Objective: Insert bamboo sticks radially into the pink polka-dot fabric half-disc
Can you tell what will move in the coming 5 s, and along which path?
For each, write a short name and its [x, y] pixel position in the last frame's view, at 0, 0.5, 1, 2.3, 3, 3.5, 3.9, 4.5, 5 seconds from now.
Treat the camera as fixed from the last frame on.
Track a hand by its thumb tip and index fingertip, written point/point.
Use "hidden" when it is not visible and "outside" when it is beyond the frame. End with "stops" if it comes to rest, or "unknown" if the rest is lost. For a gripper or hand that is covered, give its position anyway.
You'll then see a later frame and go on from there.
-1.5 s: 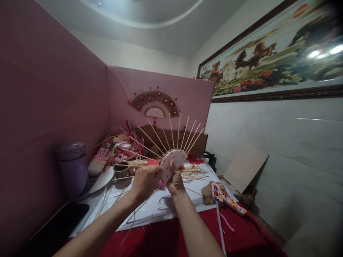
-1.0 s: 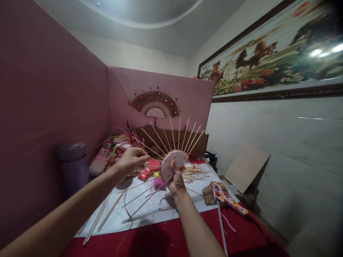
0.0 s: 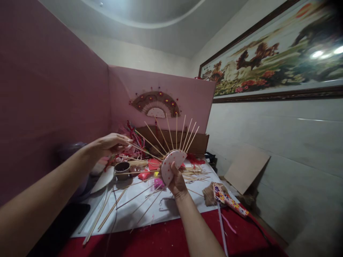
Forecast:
pink polka-dot half-disc with bamboo spokes: [172, 163] [172, 163] [172, 163] [201, 175] [190, 166] [177, 166] [179, 162] [183, 161] [181, 163]
jute twine: [114, 186] [115, 185] hidden [127, 191] [132, 194] [135, 206] [137, 218] [160, 182] [159, 180]
left hand: [134, 144]/[130, 146] [143, 146]/[134, 149] unknown
right hand: [173, 162]/[168, 158] [173, 162]/[168, 158] [172, 162]/[167, 159] [199, 171]/[195, 174] [189, 162]/[185, 162] [177, 161]/[172, 160] [181, 157]/[174, 157] [186, 155]/[178, 154] [184, 160]/[176, 157]

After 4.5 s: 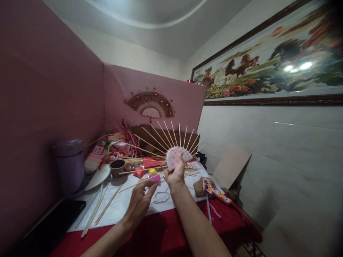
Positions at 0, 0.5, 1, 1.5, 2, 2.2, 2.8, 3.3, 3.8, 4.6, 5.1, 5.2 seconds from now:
pink polka-dot half-disc with bamboo spokes: [177, 157] [176, 159] [176, 160] [175, 160] [165, 160] [165, 160] [147, 165] [140, 167] [141, 168] [139, 167] [133, 164] [133, 164]
jute twine: [156, 176] [156, 174] [156, 175] [156, 175] [148, 187] [144, 192] [133, 210] [134, 213] [134, 215] [165, 209] [187, 198] [187, 198]
left hand: [156, 184]/[158, 183] [160, 171]/[159, 171] [158, 173]/[156, 173] [158, 173]/[156, 172] [151, 164]/[150, 162] [150, 159]/[153, 155] [147, 157]/[153, 154] [137, 158]/[144, 157] [143, 165]/[146, 161] [139, 161]/[143, 158] [133, 160]/[135, 156] [133, 159]/[134, 156]
right hand: [180, 152]/[172, 151] [178, 156]/[171, 154] [179, 158]/[171, 155] [178, 160]/[169, 157] [166, 161]/[164, 158] [161, 165]/[160, 158] [162, 172]/[159, 170] [158, 172]/[156, 173] [161, 168]/[162, 173] [172, 171]/[175, 177] [188, 162]/[190, 168] [188, 163]/[190, 168]

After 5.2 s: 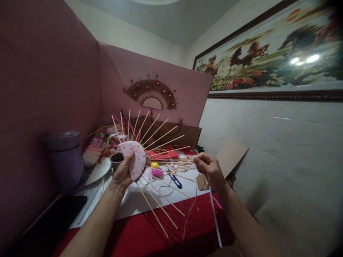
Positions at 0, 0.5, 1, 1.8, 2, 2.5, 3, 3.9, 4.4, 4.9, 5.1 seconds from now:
pink polka-dot half-disc with bamboo spokes: [135, 158] [132, 157] [134, 157] [133, 157] [132, 156] [131, 156] [130, 155] [131, 156] [130, 156] [129, 154] [128, 154]
jute twine: [196, 194] [192, 199] [157, 193] [191, 195] [192, 194] [195, 204] [174, 187] [143, 186] [148, 185] [163, 181] [185, 223]
left hand: [135, 153]/[137, 150] [132, 152]/[135, 149] [131, 151]/[138, 147] [131, 151]/[136, 146] [132, 151]/[136, 146] [131, 151]/[133, 147] [128, 151]/[131, 145] [135, 153]/[135, 149] [135, 154]/[141, 148] [134, 153]/[139, 150] [134, 152]/[138, 150]
right hand: [196, 159]/[197, 164] [176, 182]/[179, 183] [162, 200]/[162, 202] [180, 170]/[183, 174] [184, 174]/[186, 180] [183, 185]/[180, 187] [184, 190]/[179, 190] [152, 199]/[145, 201] [158, 194]/[151, 196] [169, 185]/[163, 188] [172, 184]/[168, 184]

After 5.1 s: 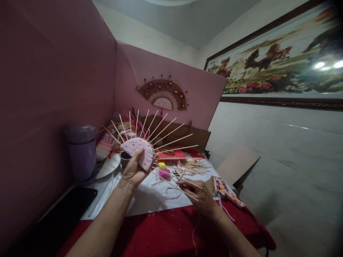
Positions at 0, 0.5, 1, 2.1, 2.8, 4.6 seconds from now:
jute twine: [194, 228] [208, 203] [179, 189] [148, 189] [199, 212] [160, 202]
right hand: [182, 187]/[177, 186] [201, 178]/[202, 184] [188, 194]/[181, 193] [150, 214]/[148, 216] [192, 175]/[190, 177] [160, 170]/[158, 159]

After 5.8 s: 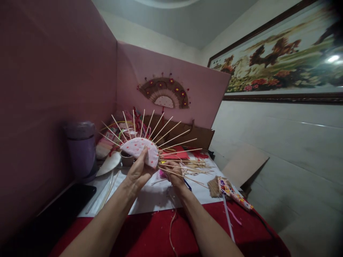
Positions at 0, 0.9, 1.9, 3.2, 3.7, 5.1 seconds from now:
pink polka-dot half-disc with bamboo spokes: [141, 151] [140, 151] [140, 151] [141, 148] [146, 150] [157, 157]
jute twine: [173, 218] [172, 220] [172, 221] [218, 209] [219, 208] hidden
left hand: [150, 149]/[155, 149] [147, 147]/[152, 148] [147, 147]/[153, 148] [149, 148]/[152, 148] [153, 149]/[156, 151] [162, 156]/[167, 162]
right hand: [160, 164]/[163, 167] [159, 167]/[159, 168] [159, 168]/[158, 171] [206, 169]/[213, 175] [214, 163]/[218, 169] unknown

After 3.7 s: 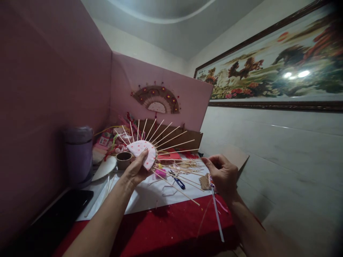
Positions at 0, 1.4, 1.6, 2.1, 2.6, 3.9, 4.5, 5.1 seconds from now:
pink polka-dot half-disc with bamboo spokes: [144, 152] [155, 157] [155, 157] [149, 154] [150, 154] [155, 156] stops
jute twine: [209, 196] hidden [194, 203] [206, 204] [210, 205] [178, 172] [209, 198] [211, 201]
left hand: [150, 151]/[153, 152] [159, 156]/[163, 161] [161, 158]/[163, 162] [158, 160]/[157, 159] [158, 161]/[156, 159] [161, 160]/[163, 160] [158, 160]/[158, 159] [158, 162]/[159, 161]

